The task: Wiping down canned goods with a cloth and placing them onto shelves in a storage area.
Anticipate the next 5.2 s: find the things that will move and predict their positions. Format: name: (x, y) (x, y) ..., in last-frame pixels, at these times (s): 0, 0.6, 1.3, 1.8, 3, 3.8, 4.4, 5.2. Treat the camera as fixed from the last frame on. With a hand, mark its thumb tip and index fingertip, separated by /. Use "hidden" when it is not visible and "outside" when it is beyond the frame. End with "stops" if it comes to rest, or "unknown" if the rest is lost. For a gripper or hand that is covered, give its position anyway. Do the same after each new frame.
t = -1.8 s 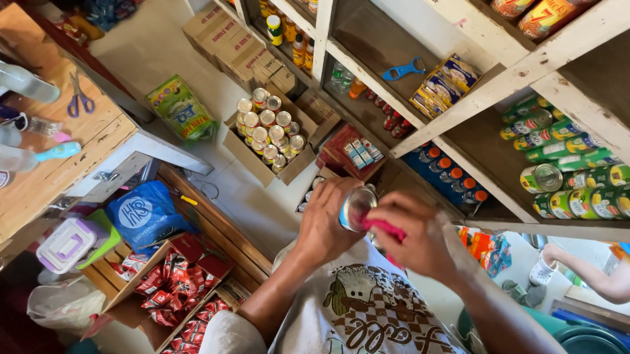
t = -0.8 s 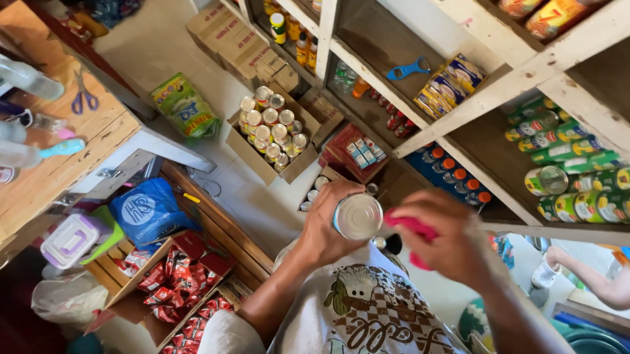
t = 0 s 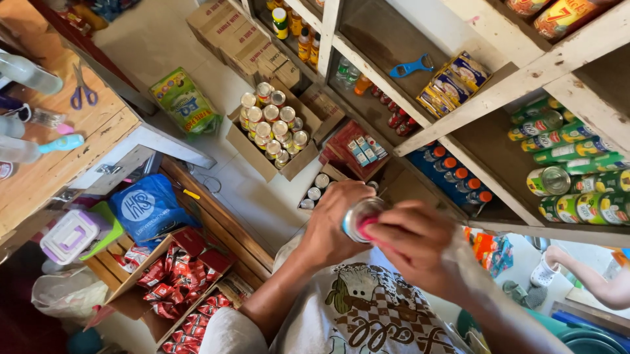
tin can with blue, white and yellow label: (361, 218) (358, 220) (365, 220) (365, 222) (374, 211) (351, 207) (340, 215) (356, 221)
pink cloth: (370, 228) (373, 235) (398, 220) (396, 220) (385, 238) (401, 212) (382, 222) (361, 219)
left hand: (380, 232)/(371, 192) (373, 233)/(373, 195) (374, 231)/(376, 193) (372, 232)/(372, 195) (376, 227)/(384, 190) (365, 217)/(353, 182) (359, 222)/(338, 186) (366, 232)/(338, 172)
right hand: (377, 234)/(367, 228) (367, 223)/(362, 222) (395, 209)/(391, 208) (394, 212)/(394, 212) (374, 227)/(373, 232) (393, 202)/(393, 203) (368, 220)/(368, 203) (359, 201)/(349, 205)

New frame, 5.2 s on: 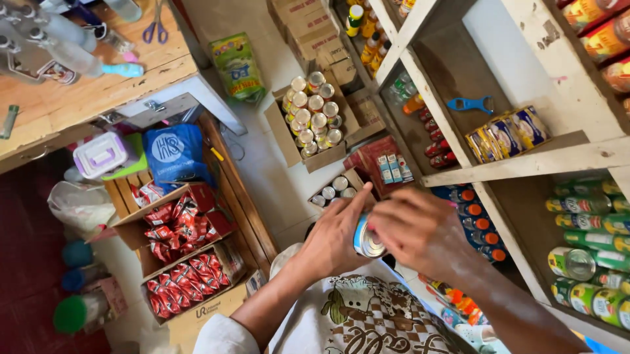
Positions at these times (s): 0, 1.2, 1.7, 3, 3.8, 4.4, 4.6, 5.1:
tin can with blue, white and yellow label: (366, 236) (361, 233) (364, 228) (368, 233) (370, 223) (372, 225) (369, 229) (373, 225)
pink cloth: (375, 237) (377, 248) (384, 261) (402, 246) (362, 247) (375, 255) (396, 240) (371, 251)
left hand: (372, 249)/(366, 183) (364, 255)/(373, 187) (365, 248)/(371, 181) (384, 246)/(383, 207) (371, 235)/(383, 205) (371, 237)/(381, 202) (380, 241)/(384, 204) (379, 238)/(384, 203)
right hand: (379, 219)/(367, 220) (371, 232)/(364, 229) (378, 247)/(372, 251) (392, 236)/(402, 220) (362, 238)/(358, 231) (372, 248)/(368, 239) (391, 230)/(389, 225) (366, 235)/(363, 235)

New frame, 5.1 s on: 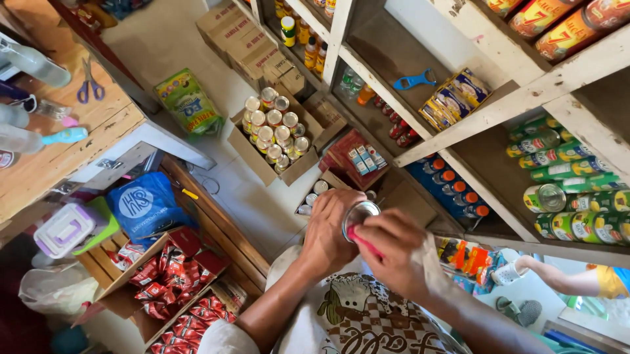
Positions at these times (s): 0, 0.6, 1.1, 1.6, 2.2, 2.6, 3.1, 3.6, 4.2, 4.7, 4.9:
tin can with blue, white and yellow label: (360, 218) (358, 220) (358, 221) (359, 222) (361, 225) (341, 206) (344, 203) (346, 210) stops
pink cloth: (364, 243) (381, 240) (384, 232) (386, 235) (386, 218) (411, 230) (376, 233) (378, 215) (382, 234) (379, 241) (372, 231)
left hand: (369, 228)/(364, 194) (366, 229)/(362, 195) (364, 228)/(363, 194) (365, 230)/(364, 196) (366, 235)/(366, 199) (367, 228)/(339, 180) (318, 181)/(349, 194) (331, 188)/(351, 201) (335, 187)/(355, 202) (333, 184)/(350, 199) (339, 188)/(354, 203)
right hand: (356, 230)/(352, 230) (374, 228)/(369, 229) (379, 221)/(376, 223) (380, 227)/(375, 225) (377, 209)/(375, 209) (396, 216)/(394, 212) (362, 223)/(362, 216) (376, 201)/(372, 202) (375, 224)/(370, 223) (376, 231)/(372, 230) (367, 218)/(359, 217)

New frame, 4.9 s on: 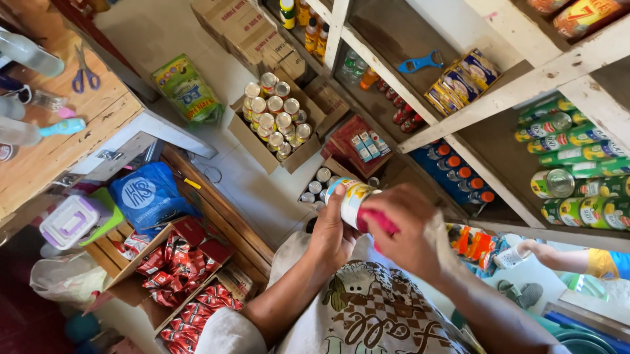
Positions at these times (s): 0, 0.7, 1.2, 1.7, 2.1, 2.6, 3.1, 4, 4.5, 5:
pink cloth: (377, 222) (389, 227) (387, 215) (386, 211) (377, 226) (379, 226) (411, 229) (399, 221) (388, 223) (386, 227)
left hand: (342, 177)/(357, 193) (342, 178)/(358, 192) (340, 180)/(354, 193) (344, 185)/(357, 198) (345, 185)/(357, 200) (345, 185)/(357, 199) (314, 182)/(352, 196) (320, 179)/(363, 185) stops
right hand: (371, 208)/(363, 208) (379, 214)/(376, 211) (376, 205)/(373, 204) (385, 202)/(383, 203) (367, 216)/(365, 217) (367, 215)/(366, 216) (408, 205)/(400, 199) (389, 199)/(386, 184) (374, 227)/(384, 209) (380, 217)/(378, 199)

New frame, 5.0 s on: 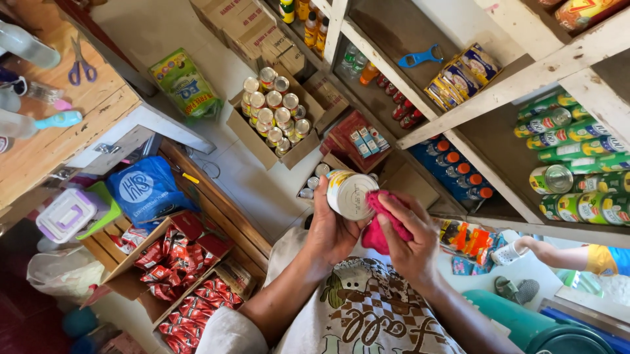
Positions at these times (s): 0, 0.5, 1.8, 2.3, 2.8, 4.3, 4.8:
tin can with blue, white and yellow label: (350, 194) (360, 193) (359, 204) (360, 204) (361, 206) (359, 205) (356, 206)
pink cloth: (385, 223) (382, 228) (392, 212) (394, 210) (391, 211) (389, 213) (383, 219)
left hand: (317, 170)/(356, 177) (334, 173)/(362, 188) (340, 176)/(359, 193) (342, 177)/(360, 192) (344, 175)/(362, 192) (344, 180)/(360, 195) (346, 181)/(360, 197)
right hand: (379, 213)/(378, 195) (369, 217)/(364, 216) (387, 198)/(382, 196) (389, 198)/(383, 195) (386, 198)/(382, 196) (381, 193)/(380, 195) (376, 201)/(375, 203)

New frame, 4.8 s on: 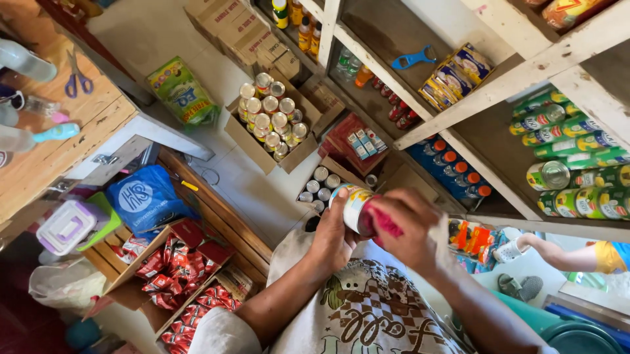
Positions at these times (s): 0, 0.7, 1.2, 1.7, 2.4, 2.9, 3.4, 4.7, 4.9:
pink cloth: (381, 220) (396, 227) (397, 219) (392, 216) (389, 234) (378, 233) (379, 220) (373, 201) (371, 192)
left hand: (344, 183)/(359, 199) (339, 178)/(355, 195) (342, 178)/(359, 195) (343, 181)/(359, 198) (341, 177)/(357, 194) (343, 180)/(358, 196) (345, 181)/(358, 198) (352, 190)/(356, 181) (340, 184)/(344, 172)
right hand: (374, 202)/(373, 204) (387, 211)/(386, 210) (390, 203)/(387, 201) (383, 200)/(384, 198) (380, 222)/(382, 218) (373, 219)/(370, 216) (372, 204)/(370, 200) (367, 177)/(370, 164) (360, 184)/(369, 166)

